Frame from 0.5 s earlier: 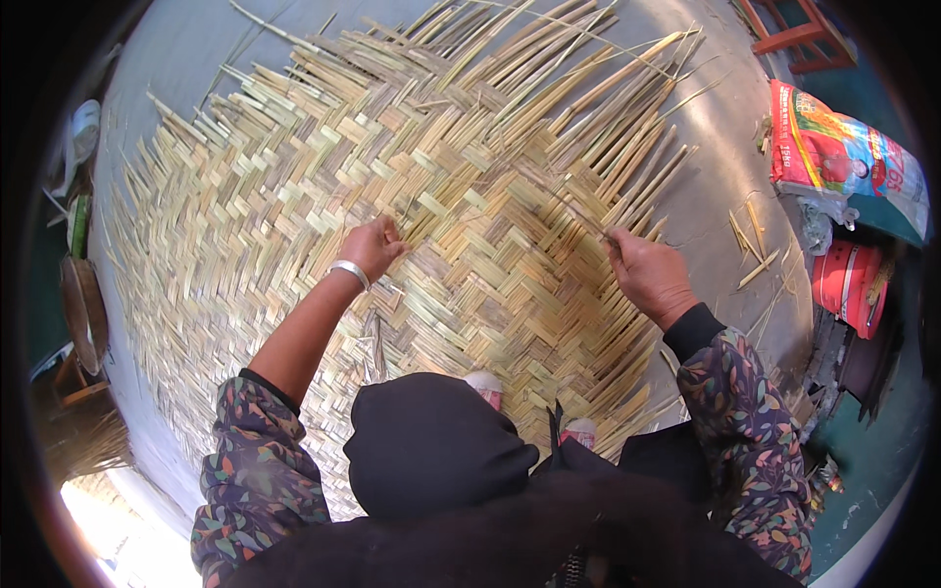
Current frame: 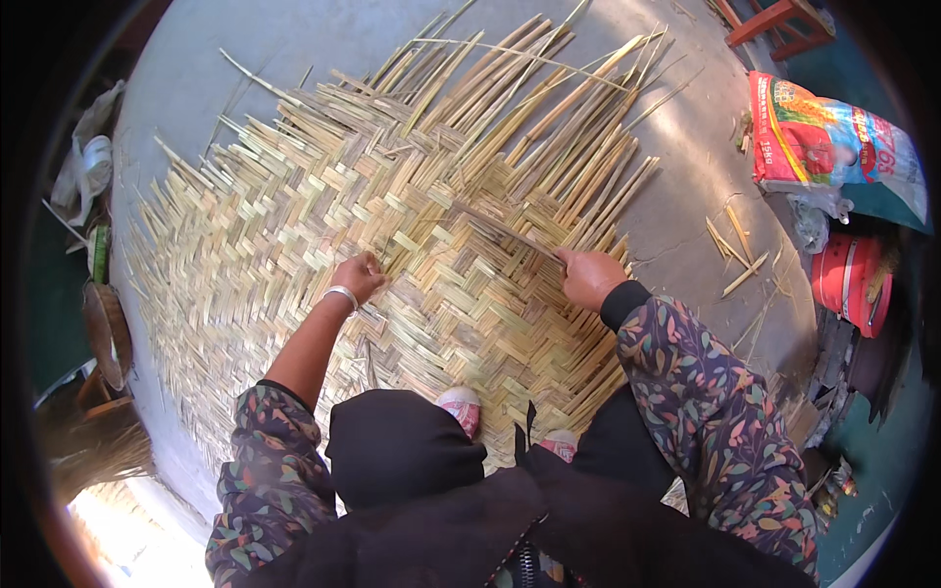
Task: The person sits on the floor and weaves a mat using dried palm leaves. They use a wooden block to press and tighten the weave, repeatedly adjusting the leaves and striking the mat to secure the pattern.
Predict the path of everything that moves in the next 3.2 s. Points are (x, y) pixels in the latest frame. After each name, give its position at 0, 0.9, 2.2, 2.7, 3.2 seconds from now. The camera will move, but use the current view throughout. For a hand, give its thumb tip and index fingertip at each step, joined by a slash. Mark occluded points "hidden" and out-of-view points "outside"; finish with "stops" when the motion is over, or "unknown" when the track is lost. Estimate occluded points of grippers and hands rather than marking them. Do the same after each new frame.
flat dark wooden block: (509, 232) (492, 218) (513, 248) (512, 254) (526, 244)
dried palm leaf strip: hidden hidden (596, 128) (611, 138) (611, 140)
left hand: (385, 280)/(373, 274) (434, 369)/(422, 373) (554, 157)/(556, 149) (588, 154)/(573, 146) (594, 160)/(586, 157)
right hand: (573, 275)/(561, 258) (548, 263)/(544, 259) (548, 310)/(551, 283) (541, 321)/(548, 290) (556, 317)/(563, 286)

